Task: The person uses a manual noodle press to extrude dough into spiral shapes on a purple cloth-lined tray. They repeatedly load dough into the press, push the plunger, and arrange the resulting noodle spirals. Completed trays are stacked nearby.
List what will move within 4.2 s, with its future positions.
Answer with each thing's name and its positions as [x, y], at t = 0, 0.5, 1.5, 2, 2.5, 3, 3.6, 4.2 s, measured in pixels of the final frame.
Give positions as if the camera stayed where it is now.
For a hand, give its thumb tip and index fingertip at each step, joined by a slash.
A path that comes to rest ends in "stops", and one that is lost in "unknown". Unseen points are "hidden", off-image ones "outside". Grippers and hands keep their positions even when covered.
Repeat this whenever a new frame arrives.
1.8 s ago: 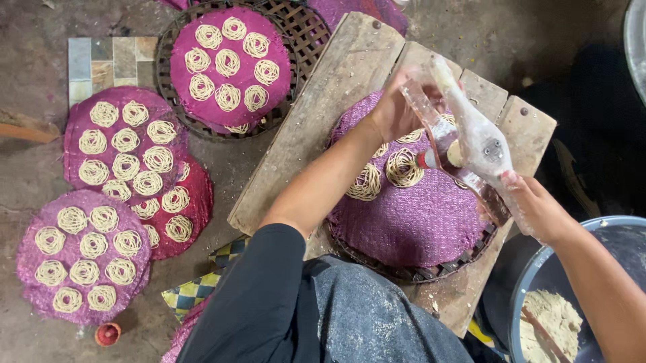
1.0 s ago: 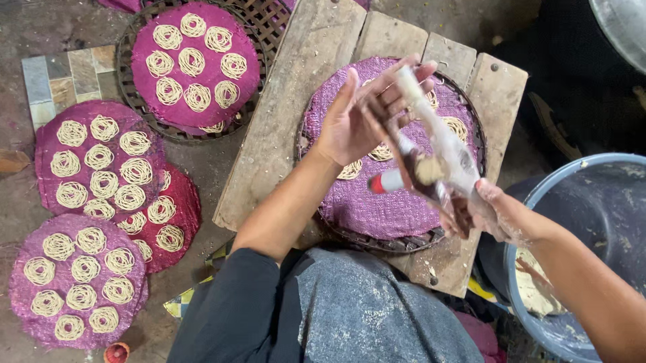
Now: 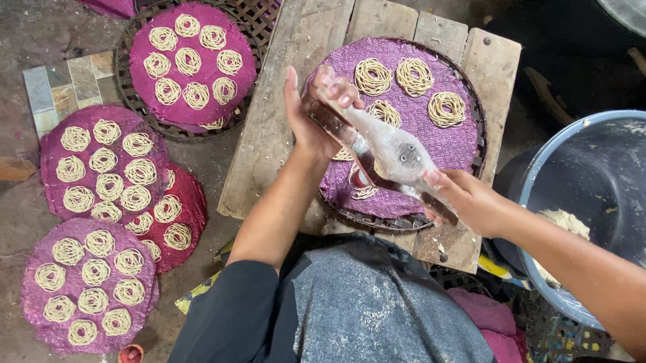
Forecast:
wooden noodle press: [394, 154] [413, 145] [436, 131] [433, 123] [451, 119] [474, 113] [495, 130] [487, 128]
left hand: [287, 71]/[323, 89] [338, 81]/[371, 98] [362, 53]/[383, 73] [358, 47]/[382, 65] [380, 50]/[411, 62] [407, 130]/[407, 102] [436, 35]/[456, 65] [430, 38]/[443, 66]
right hand: [431, 173]/[427, 187] [448, 162]/[442, 162] [469, 150]/[462, 175] [463, 140]/[456, 161] [484, 137]/[472, 143] [502, 138]/[483, 136] [523, 153]/[511, 158] [516, 147]/[500, 154]

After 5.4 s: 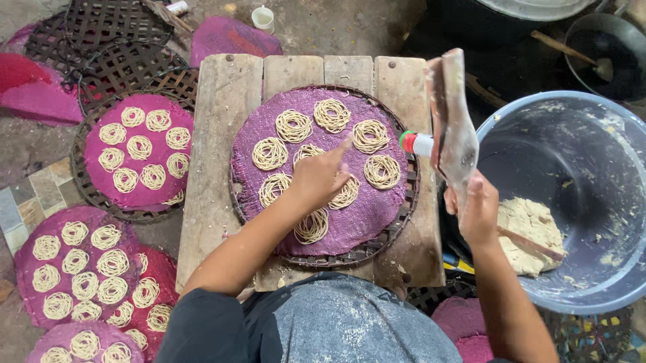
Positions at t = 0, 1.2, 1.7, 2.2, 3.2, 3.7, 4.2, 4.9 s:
wooden noodle press: [452, 141] [480, 195] [431, 193] [278, 271] [249, 261] [223, 251] [193, 234] [191, 238]
round bright pink cloth: [472, 350] [472, 350] [472, 350] [472, 350] outside [519, 237] [422, 187] [340, 145]
left hand: [345, 168]/[348, 134] [241, 97]/[236, 84] [334, 185]/[347, 114] [290, 290]/[305, 281] [294, 257]/[300, 236] [255, 252]/[253, 226] [224, 232]/[214, 213] [221, 234]/[208, 216]
right hand: [479, 182]/[450, 176] [480, 221]/[443, 200] [440, 238]/[408, 216] outside outside [551, 161]/[555, 163] unknown

